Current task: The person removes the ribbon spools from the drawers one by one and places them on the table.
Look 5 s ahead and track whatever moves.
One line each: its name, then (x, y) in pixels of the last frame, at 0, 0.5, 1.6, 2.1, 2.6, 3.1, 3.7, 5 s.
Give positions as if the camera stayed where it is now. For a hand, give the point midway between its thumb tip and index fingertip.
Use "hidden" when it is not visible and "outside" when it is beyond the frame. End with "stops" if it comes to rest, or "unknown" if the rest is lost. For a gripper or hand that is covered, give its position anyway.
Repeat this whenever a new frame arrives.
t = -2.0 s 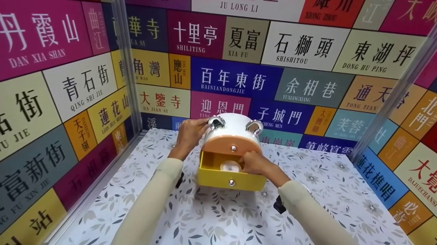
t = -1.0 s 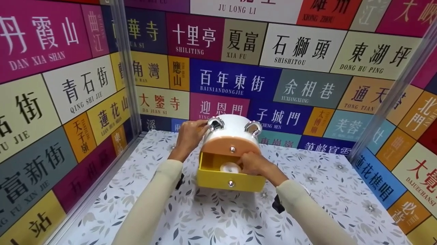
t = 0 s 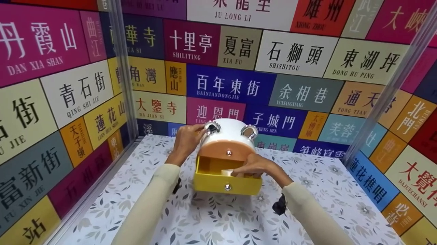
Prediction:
cream ribbon spool: (229, 173) (235, 170) (269, 157) (283, 167) (276, 180) (275, 182) stops
right hand: (244, 171) (246, 169) (277, 155) (289, 166) (282, 179) (281, 180) (281, 182) (261, 164)

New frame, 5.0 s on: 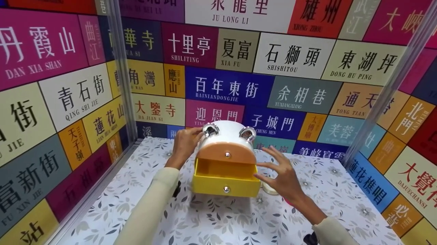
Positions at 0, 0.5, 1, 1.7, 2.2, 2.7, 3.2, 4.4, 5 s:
yellow drawer: (226, 184) (226, 184) (226, 184) (226, 180) (225, 175) (225, 171) stops
right hand: (260, 166) (238, 180) (231, 183) (231, 180) (230, 174) (230, 169) (230, 167) (229, 185) (228, 184)

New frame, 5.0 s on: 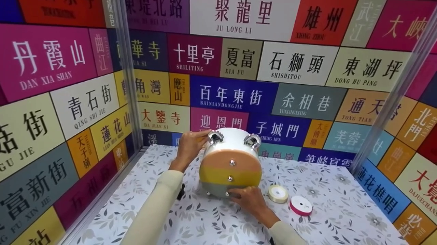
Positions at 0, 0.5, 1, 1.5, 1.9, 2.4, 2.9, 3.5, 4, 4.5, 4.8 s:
grey-green drawer: (227, 192) (227, 191) (227, 192) (227, 196) (226, 204) (227, 211) stops
right hand: (233, 192) (231, 191) (231, 193) (231, 197) (231, 206) (232, 215) (230, 214) (233, 197) (234, 191) (236, 199) (235, 199)

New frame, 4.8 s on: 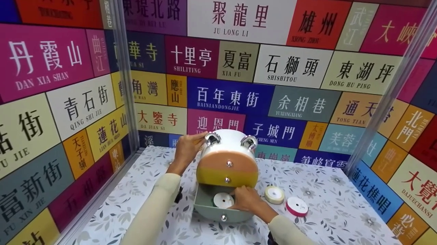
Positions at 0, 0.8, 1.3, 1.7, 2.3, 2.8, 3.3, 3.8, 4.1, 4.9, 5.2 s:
green ribbon spool: (223, 201) (225, 197) (233, 199) (253, 199) (280, 207) (284, 218) stops
right hand: (232, 201) (232, 198) (241, 199) (260, 196) (287, 206) (291, 218) (290, 217) (282, 202) (267, 199) (231, 212) (228, 214)

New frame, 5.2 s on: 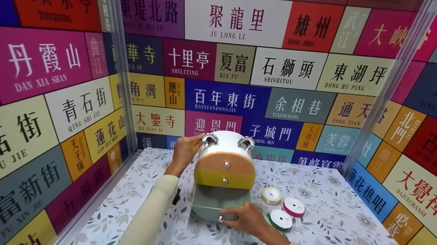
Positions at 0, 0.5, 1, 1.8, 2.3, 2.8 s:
grey-green drawer: (221, 213) (222, 213) (222, 207) (221, 198) (222, 193) (222, 192)
right hand: (226, 214) (224, 218) (225, 211) (225, 199) (225, 195) (225, 193)

